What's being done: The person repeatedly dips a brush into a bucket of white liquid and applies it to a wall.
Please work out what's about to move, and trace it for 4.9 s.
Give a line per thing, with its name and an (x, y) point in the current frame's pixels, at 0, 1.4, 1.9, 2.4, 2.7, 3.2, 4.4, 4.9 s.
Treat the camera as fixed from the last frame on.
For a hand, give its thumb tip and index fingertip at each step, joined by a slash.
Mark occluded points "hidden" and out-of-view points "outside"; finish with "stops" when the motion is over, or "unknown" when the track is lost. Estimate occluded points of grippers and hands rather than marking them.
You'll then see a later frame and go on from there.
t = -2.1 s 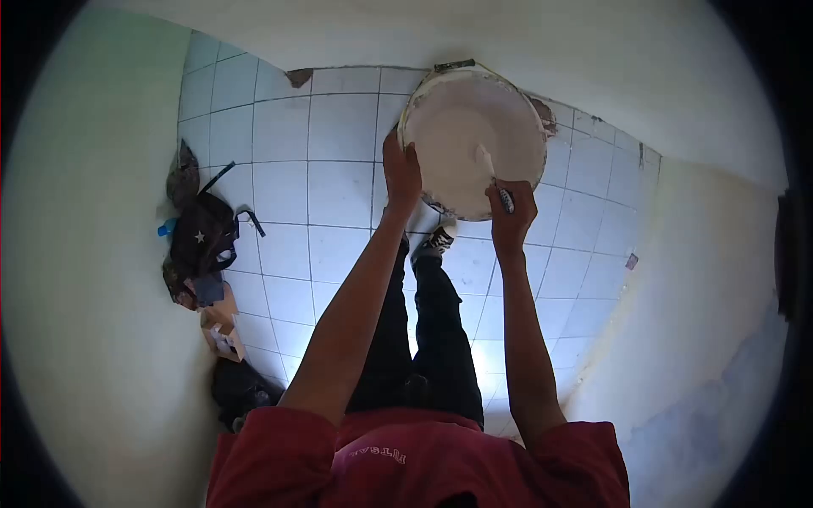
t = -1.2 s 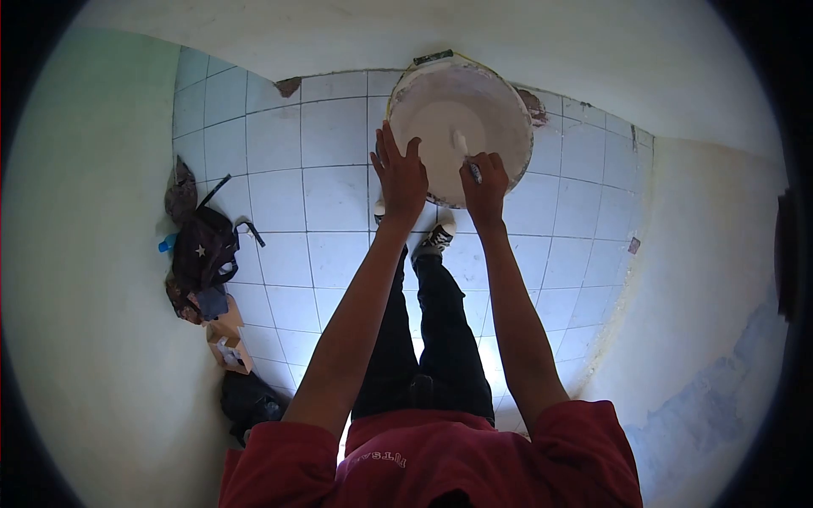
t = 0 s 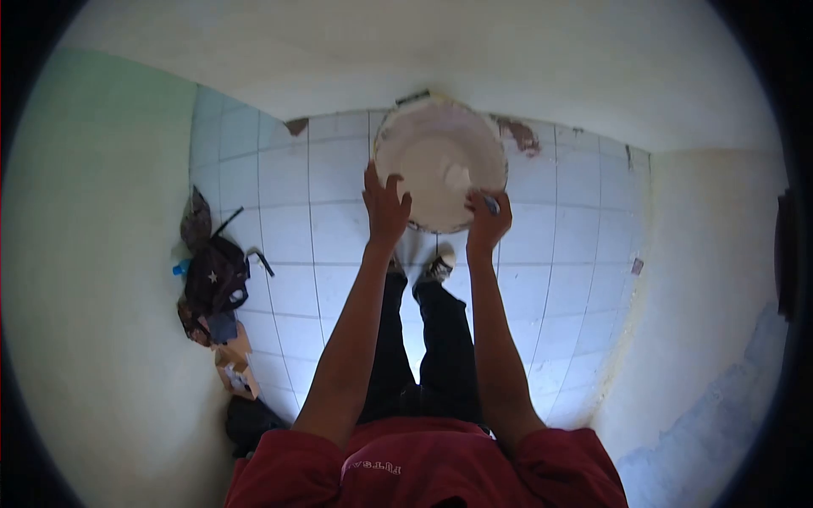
paint brush: (470, 189) (581, 191) hidden hidden hidden hidden hidden (675, 7)
left hand: (407, 194)/(400, 180) (469, 186)/(474, 174) (600, 48)/(598, 43) (624, 9)/(616, 4) (600, 12)/(592, 8) (585, 34)/(580, 29) (579, 64)/(574, 59) (596, 65)/(591, 61)
right hand: (474, 194)/(480, 194) (600, 240)/(598, 233) unknown

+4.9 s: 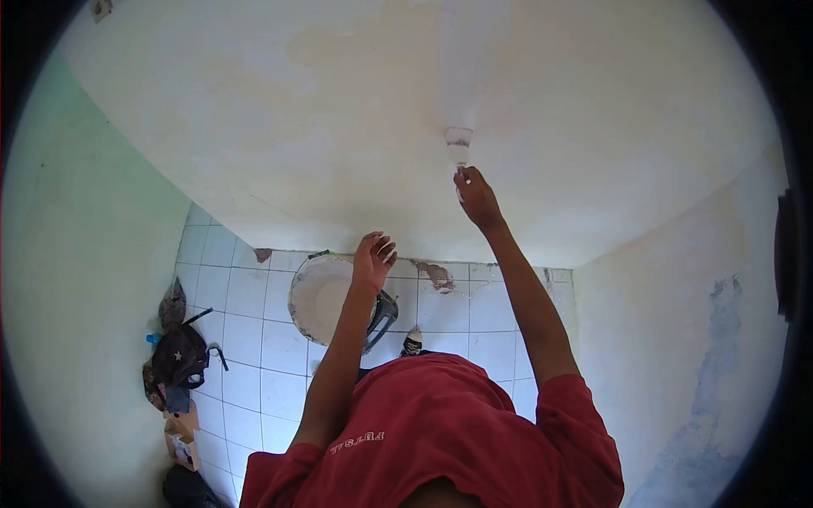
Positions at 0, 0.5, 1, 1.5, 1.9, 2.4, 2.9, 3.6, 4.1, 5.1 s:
paint brush: (460, 160) (448, 186) (452, 36) (437, 54) (432, 26) (426, 27) (420, 154) outside (387, 112) (421, 132)
left hand: (377, 237)/(378, 234) (377, 232)/(380, 230) (359, 228)/(363, 224) (330, 222)/(333, 221) (329, 213)/(332, 211) (332, 215)/(335, 213) (344, 222)/(350, 219) (352, 212)/(357, 210) (325, 217)/(332, 212) (333, 216)/(338, 212)
right hand: (463, 188)/(458, 178) (448, 207)/(445, 202) (466, 72)/(454, 58) (443, 87)/(433, 70) (440, 67)/(427, 44) (435, 65)/(427, 43) (422, 181)/(418, 173) (419, 24)/(407, 2) (395, 145)/(386, 127) (428, 157)/(425, 143)

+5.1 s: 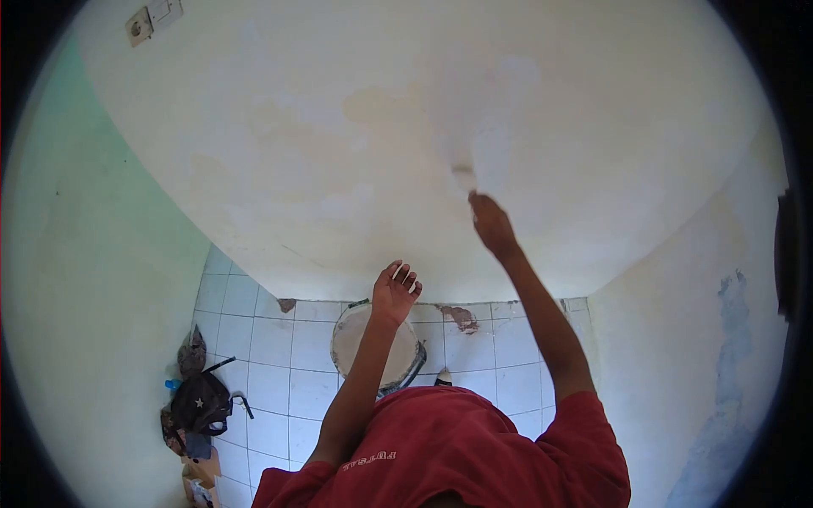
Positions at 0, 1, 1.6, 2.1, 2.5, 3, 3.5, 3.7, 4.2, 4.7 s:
paint brush: (469, 187) (534, 138) (526, 182) (514, 225) (561, 154) (514, 195) (484, 240) (480, 245) (483, 221) (490, 201)
left hand: (395, 265)/(399, 262) (459, 260)/(463, 256) (458, 278)/(462, 275) (469, 280)/(472, 278) (466, 277)/(471, 273) (464, 284)/(468, 281) (449, 295)/(453, 294) (447, 297)/(452, 295) (443, 296)/(445, 295) (439, 294)/(443, 292)
right hand: (476, 208)/(472, 196) (540, 164)/(538, 146) (528, 209)/(527, 196) (518, 245)/(515, 238) (566, 175)/(566, 161) (514, 220)/(514, 212) (487, 262)/(484, 254) (483, 267)/(480, 259) (487, 241)/(485, 235) (490, 229)/(491, 225)

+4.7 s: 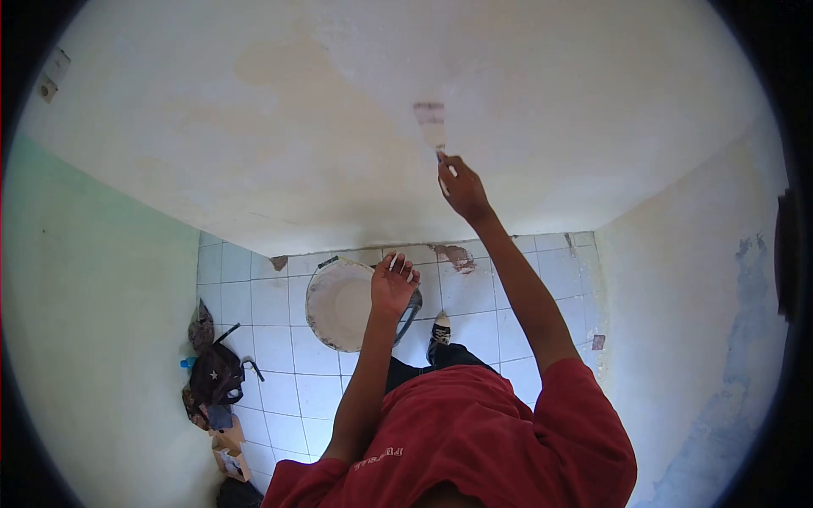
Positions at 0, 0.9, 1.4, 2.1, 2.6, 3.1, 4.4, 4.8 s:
paint brush: (437, 141) (422, 134) (443, 182) (471, 119) (453, 205) (401, 139) (355, 93) (387, 181)
left hand: (388, 257)/(393, 254) (377, 259)/(381, 257) (372, 263)/(375, 261) (385, 244)/(389, 240) (385, 257)/(389, 255) (355, 265)/(358, 261) (330, 266)/(334, 262) (314, 280)/(320, 278)
right hand: (442, 175)/(441, 170) (430, 166)/(426, 157) (445, 205)/(444, 199) (477, 151)/(478, 143) (458, 218)/(453, 209) (415, 168)/(406, 156) (367, 125)/(361, 118) (394, 206)/(386, 194)

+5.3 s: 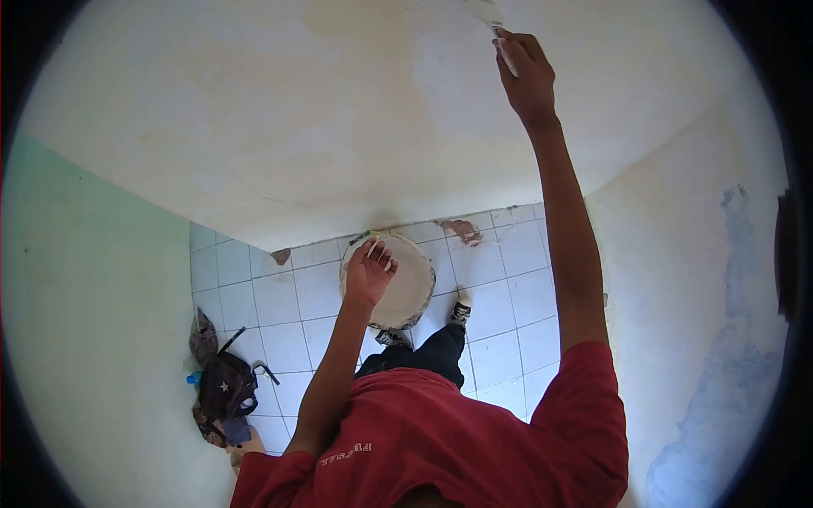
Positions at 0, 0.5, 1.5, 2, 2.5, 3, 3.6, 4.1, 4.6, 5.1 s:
paint brush: (493, 23) (472, 122) (502, 127) (550, 23) (452, 119) outside (404, 51) outside (427, 133) outside
left hand: (367, 244)/(373, 239) (373, 246)/(378, 242) (426, 235)/(430, 230) (459, 207)/(463, 201) (425, 230)/(427, 226) (398, 223)/(401, 217) (358, 219)/(363, 213) (361, 219)/(366, 211) (362, 223)/(367, 217) (365, 225)/(368, 217)
right hand: (496, 51)/(495, 41) (478, 141)/(476, 134) (508, 145)/(505, 141) (545, 39)/(552, 34) (462, 143)/(457, 137) (472, 7)/outside (422, 79)/(416, 73) (434, 23)/(422, 3) (430, 142)/(427, 137) (444, 5)/outside

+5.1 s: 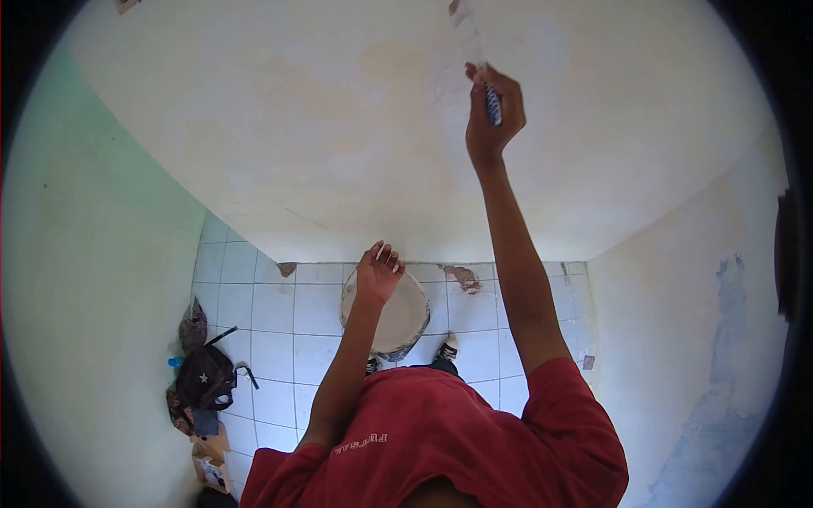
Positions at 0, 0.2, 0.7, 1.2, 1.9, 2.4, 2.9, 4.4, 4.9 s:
paint brush: (478, 58) (449, 124) (447, 194) (458, 145) (473, 198) (459, 193) (448, 115) (433, 158) (437, 199)
left hand: (377, 250)/(381, 243) (375, 256)/(380, 253) (381, 270)/(385, 265) (399, 262)/(403, 260) (401, 259)/(404, 256) (414, 256)/(417, 253) (385, 257)/(389, 252) (357, 273)/(359, 270) (348, 263)/(350, 260)
right hand: (474, 77)/(483, 72) (452, 146)/(454, 143) (438, 218)/(442, 210) (449, 172)/(453, 162) (465, 214)/(469, 208) (454, 216)/(457, 209) (443, 134)/(447, 125) (438, 177)/(437, 171) (436, 215)/(436, 207)

